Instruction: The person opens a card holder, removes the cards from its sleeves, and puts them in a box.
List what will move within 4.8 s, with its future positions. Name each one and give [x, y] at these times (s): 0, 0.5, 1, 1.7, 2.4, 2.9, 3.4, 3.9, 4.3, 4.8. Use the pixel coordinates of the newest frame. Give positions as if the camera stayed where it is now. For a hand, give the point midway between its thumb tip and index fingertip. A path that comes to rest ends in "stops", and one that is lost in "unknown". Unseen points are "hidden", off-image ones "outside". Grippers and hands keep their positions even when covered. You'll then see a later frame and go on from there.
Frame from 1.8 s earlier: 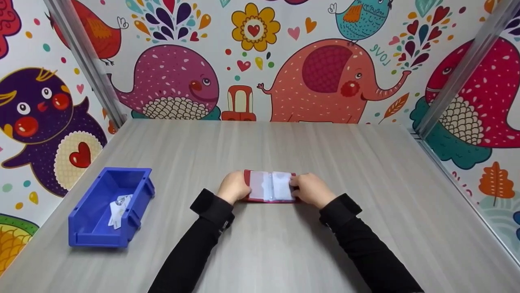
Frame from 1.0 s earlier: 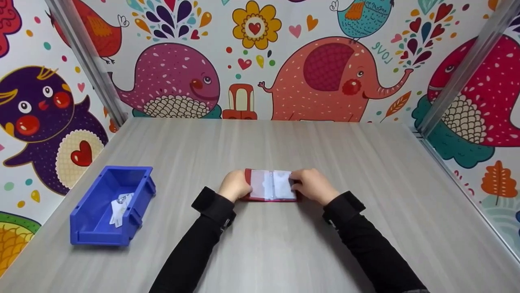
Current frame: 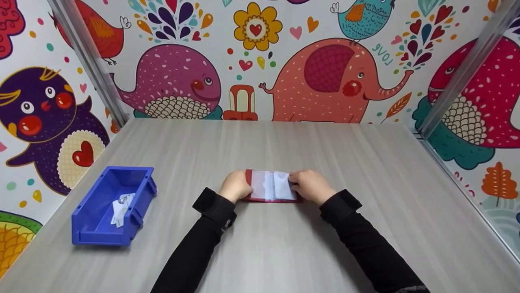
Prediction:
left hand: [248, 191] [247, 191] [247, 191] [248, 191] [247, 182] [266, 191] [269, 196] [268, 195] [265, 195] [262, 192]
right hand: [291, 189] [291, 193] [286, 195] [281, 195] [280, 194] [280, 194] [281, 193] [281, 193] [283, 185] [285, 177]

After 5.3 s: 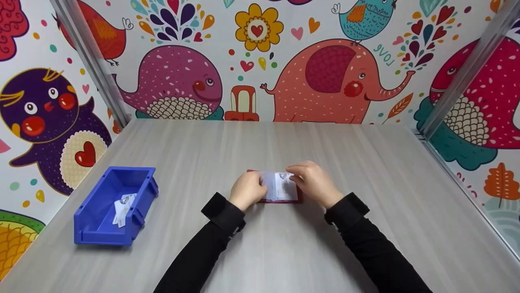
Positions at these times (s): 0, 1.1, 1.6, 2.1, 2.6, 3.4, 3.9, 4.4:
right hand: [289, 177] [295, 186] [294, 188] stops

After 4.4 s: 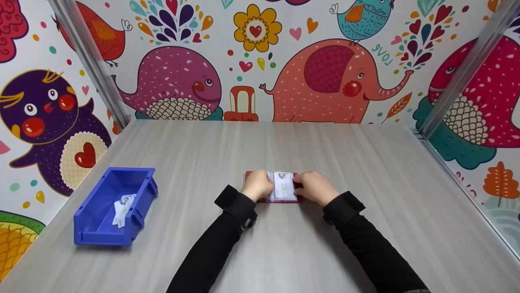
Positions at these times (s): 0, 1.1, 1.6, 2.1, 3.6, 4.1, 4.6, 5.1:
white printed card: [284, 186] [284, 185] [284, 185] [284, 184] [276, 184] [276, 184] [274, 184] [262, 182]
left hand: [267, 189] [270, 191] [272, 190] [271, 191] [264, 188] [263, 189] [263, 190] [252, 187]

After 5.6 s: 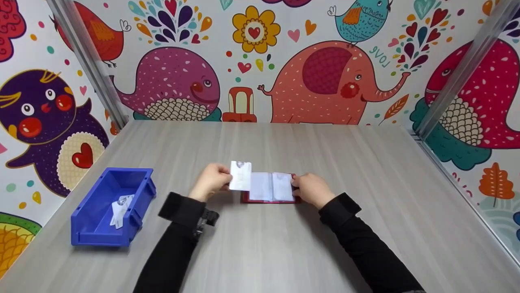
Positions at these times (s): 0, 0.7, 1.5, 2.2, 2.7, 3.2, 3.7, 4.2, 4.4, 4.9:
white printed card: [240, 176] [195, 176] [126, 176] [100, 190] [115, 210] stops
left hand: [230, 181] [184, 180] [114, 181] [84, 196] [92, 194] [98, 186] [109, 176] [148, 170] [167, 173] [207, 175]

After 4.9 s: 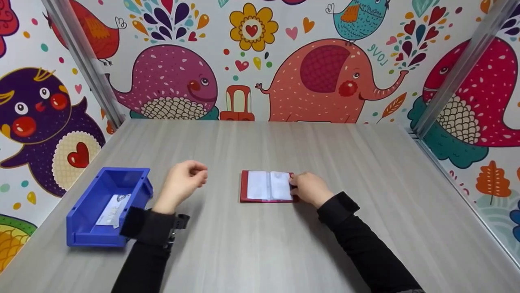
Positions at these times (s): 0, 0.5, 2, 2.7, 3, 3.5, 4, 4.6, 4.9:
left hand: [205, 174] [230, 179] [241, 187] stops

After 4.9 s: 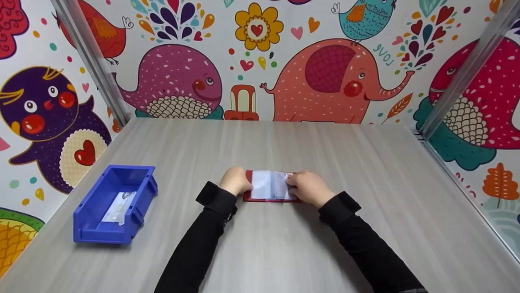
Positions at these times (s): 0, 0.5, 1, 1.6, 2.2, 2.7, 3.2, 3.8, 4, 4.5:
left hand: [247, 189] [246, 190] [244, 184] [265, 190] [271, 194] [271, 193] [265, 191] [258, 189] [253, 187] [249, 189]
right hand: [294, 194] [287, 197] [284, 195] [285, 194] [286, 196] [287, 194] [287, 183] [289, 183] [290, 186] [295, 194]

